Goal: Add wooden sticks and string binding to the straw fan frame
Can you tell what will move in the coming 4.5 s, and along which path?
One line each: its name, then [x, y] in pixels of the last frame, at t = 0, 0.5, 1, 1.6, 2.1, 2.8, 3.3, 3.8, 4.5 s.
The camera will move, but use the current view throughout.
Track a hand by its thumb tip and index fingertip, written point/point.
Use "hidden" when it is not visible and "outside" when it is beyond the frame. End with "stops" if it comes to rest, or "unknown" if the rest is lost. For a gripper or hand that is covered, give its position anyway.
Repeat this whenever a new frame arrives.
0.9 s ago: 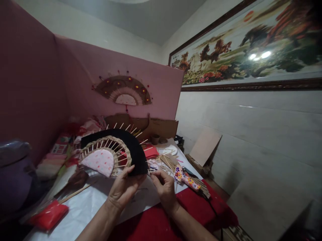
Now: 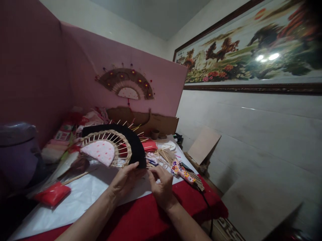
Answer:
left hand: [140, 164]/[144, 162] [137, 165]/[141, 163] [137, 165]/[142, 165] [137, 164]/[142, 166] [137, 164]/[141, 164] [139, 166]/[145, 168] [138, 166]/[142, 166] [138, 164]/[142, 164] [140, 170]/[141, 169]
right hand: [149, 173]/[147, 176] [154, 169]/[151, 172] [144, 172]/[144, 175] [145, 171]/[148, 177] [150, 168]/[150, 173] [152, 164]/[152, 166] [148, 156]/[151, 157] [145, 157]/[147, 160] [151, 149]/[151, 151]

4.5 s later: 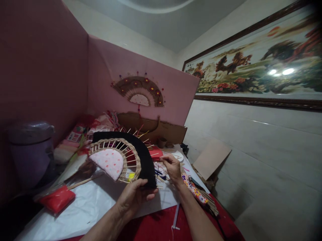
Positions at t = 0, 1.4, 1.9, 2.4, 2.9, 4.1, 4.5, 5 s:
left hand: [149, 181]/[150, 180] [151, 181]/[154, 180] [149, 179]/[152, 179] [148, 178]/[151, 176] stops
right hand: [162, 159]/[161, 160] [154, 161]/[155, 164] [148, 173]/[147, 171] [148, 176]/[146, 177] [160, 172]/[156, 172] [166, 191]/[159, 188] [166, 192]/[159, 187] [164, 189]/[168, 184]

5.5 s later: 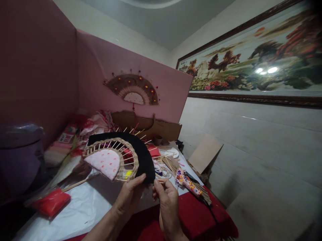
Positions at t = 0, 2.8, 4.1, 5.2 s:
straw fan frame with black band and pink centre: [121, 155] [124, 160] [119, 163] [117, 171]
left hand: [146, 174]/[150, 177] [147, 178]/[148, 179] [105, 163]/[107, 160] [105, 166]/[108, 163]
right hand: [156, 179]/[154, 184] [149, 157]/[148, 161] [157, 157]/[152, 162] [155, 156]/[154, 159]

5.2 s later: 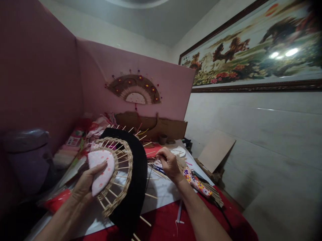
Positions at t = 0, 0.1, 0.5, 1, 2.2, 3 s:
straw fan frame with black band and pink centre: [121, 171] [121, 172] [123, 174] [123, 177] [122, 186] [119, 175]
black yarn strand: [151, 170] [151, 170] [153, 170] [153, 164] [159, 174] [153, 162]
left hand: [109, 166]/[111, 163] [109, 167]/[112, 164] [112, 169]/[116, 170] [112, 170]/[119, 171] [114, 175]/[120, 180] [106, 170]/[113, 171]

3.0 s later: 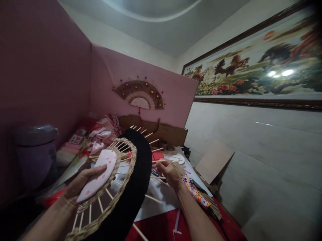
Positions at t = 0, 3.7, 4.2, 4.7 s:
black yarn strand: [154, 166] hidden hidden [168, 160]
right hand: [158, 163]/[157, 168] [169, 157]/[169, 159] [165, 157]/[165, 158] [168, 154]/[168, 156]

